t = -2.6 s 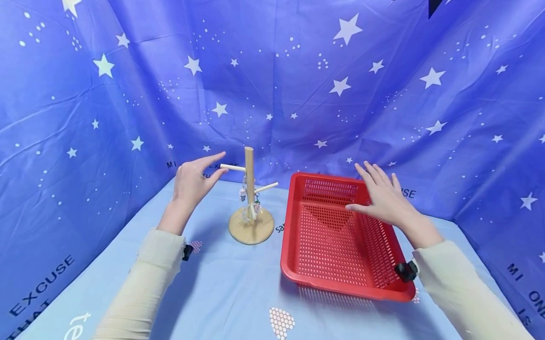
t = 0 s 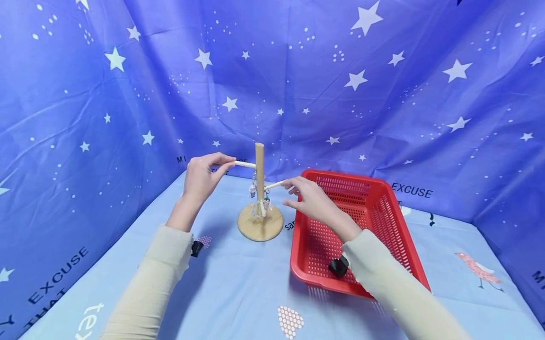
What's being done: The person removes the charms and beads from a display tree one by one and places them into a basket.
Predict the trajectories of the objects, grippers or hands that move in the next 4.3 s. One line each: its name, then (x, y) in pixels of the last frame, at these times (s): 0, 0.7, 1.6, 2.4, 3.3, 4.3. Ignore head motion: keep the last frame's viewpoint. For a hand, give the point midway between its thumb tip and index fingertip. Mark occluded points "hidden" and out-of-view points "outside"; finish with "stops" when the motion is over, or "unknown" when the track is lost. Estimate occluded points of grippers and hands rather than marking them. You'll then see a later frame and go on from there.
clear bead bracelet: (261, 209) (261, 209) (260, 208) (263, 211) (264, 216) (288, 204)
right hand: (287, 194) (274, 199) (269, 204) (268, 206) (270, 211) (297, 198)

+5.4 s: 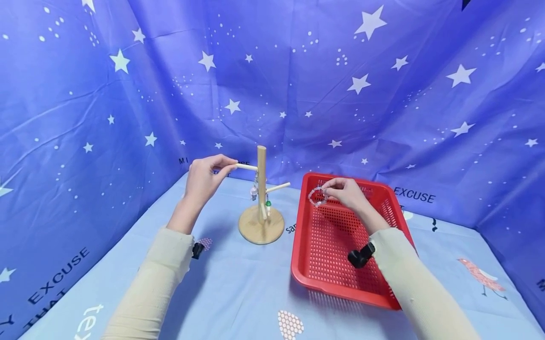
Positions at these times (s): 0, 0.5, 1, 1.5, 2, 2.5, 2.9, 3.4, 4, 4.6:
clear bead bracelet: (318, 196) (318, 207) (317, 219) (320, 221) stops
right hand: (328, 190) (328, 201) (327, 214) (333, 214) (332, 208) (328, 202) (325, 197) (319, 194) (309, 192) (298, 193)

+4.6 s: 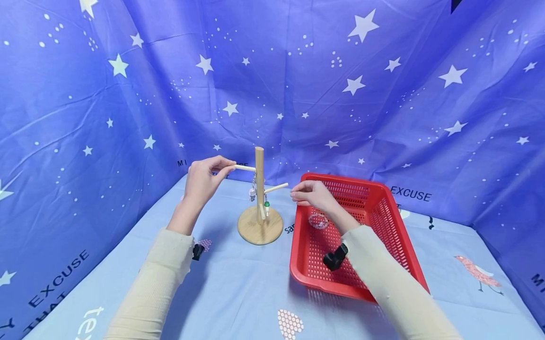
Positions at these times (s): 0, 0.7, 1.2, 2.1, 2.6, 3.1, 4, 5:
green and white figure keychain: (267, 204) (267, 204) (267, 204) (271, 210) (272, 209) (283, 204) (296, 196) (323, 198)
right hand: (296, 193) (279, 199) (270, 202) (269, 199) (275, 198) (285, 193) (301, 185) (330, 186)

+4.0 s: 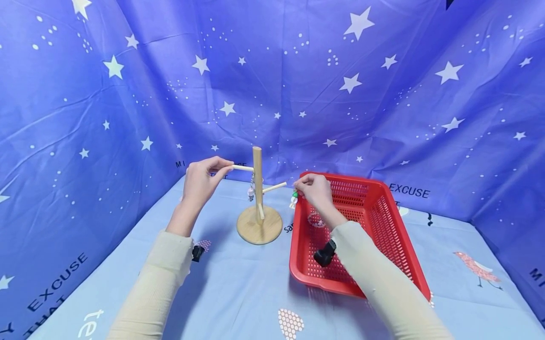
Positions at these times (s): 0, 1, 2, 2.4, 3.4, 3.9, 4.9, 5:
green and white figure keychain: (295, 195) (320, 197) (330, 214) (334, 218) stops
right hand: (299, 184) (328, 185) (337, 204) (343, 211) (345, 197) (321, 183) (286, 186) (285, 190)

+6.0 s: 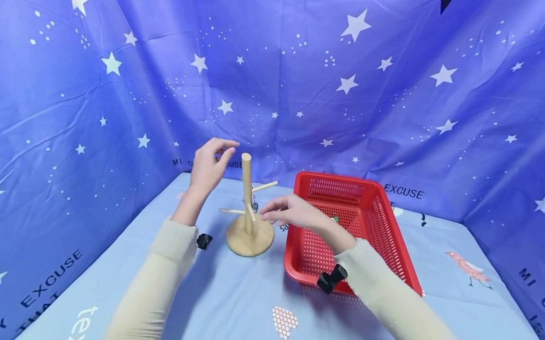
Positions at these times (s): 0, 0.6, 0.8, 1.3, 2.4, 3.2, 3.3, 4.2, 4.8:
pale lilac charm keychain: hidden hidden hidden hidden (244, 189) (249, 169) (250, 167) (291, 172) (311, 184)
left hand: (241, 147) (249, 158) (248, 157) (245, 156) (245, 160) stops
right hand: (266, 215) (277, 180) (276, 175) (262, 174) (253, 169) (259, 153) (261, 151) (304, 157) (327, 170)

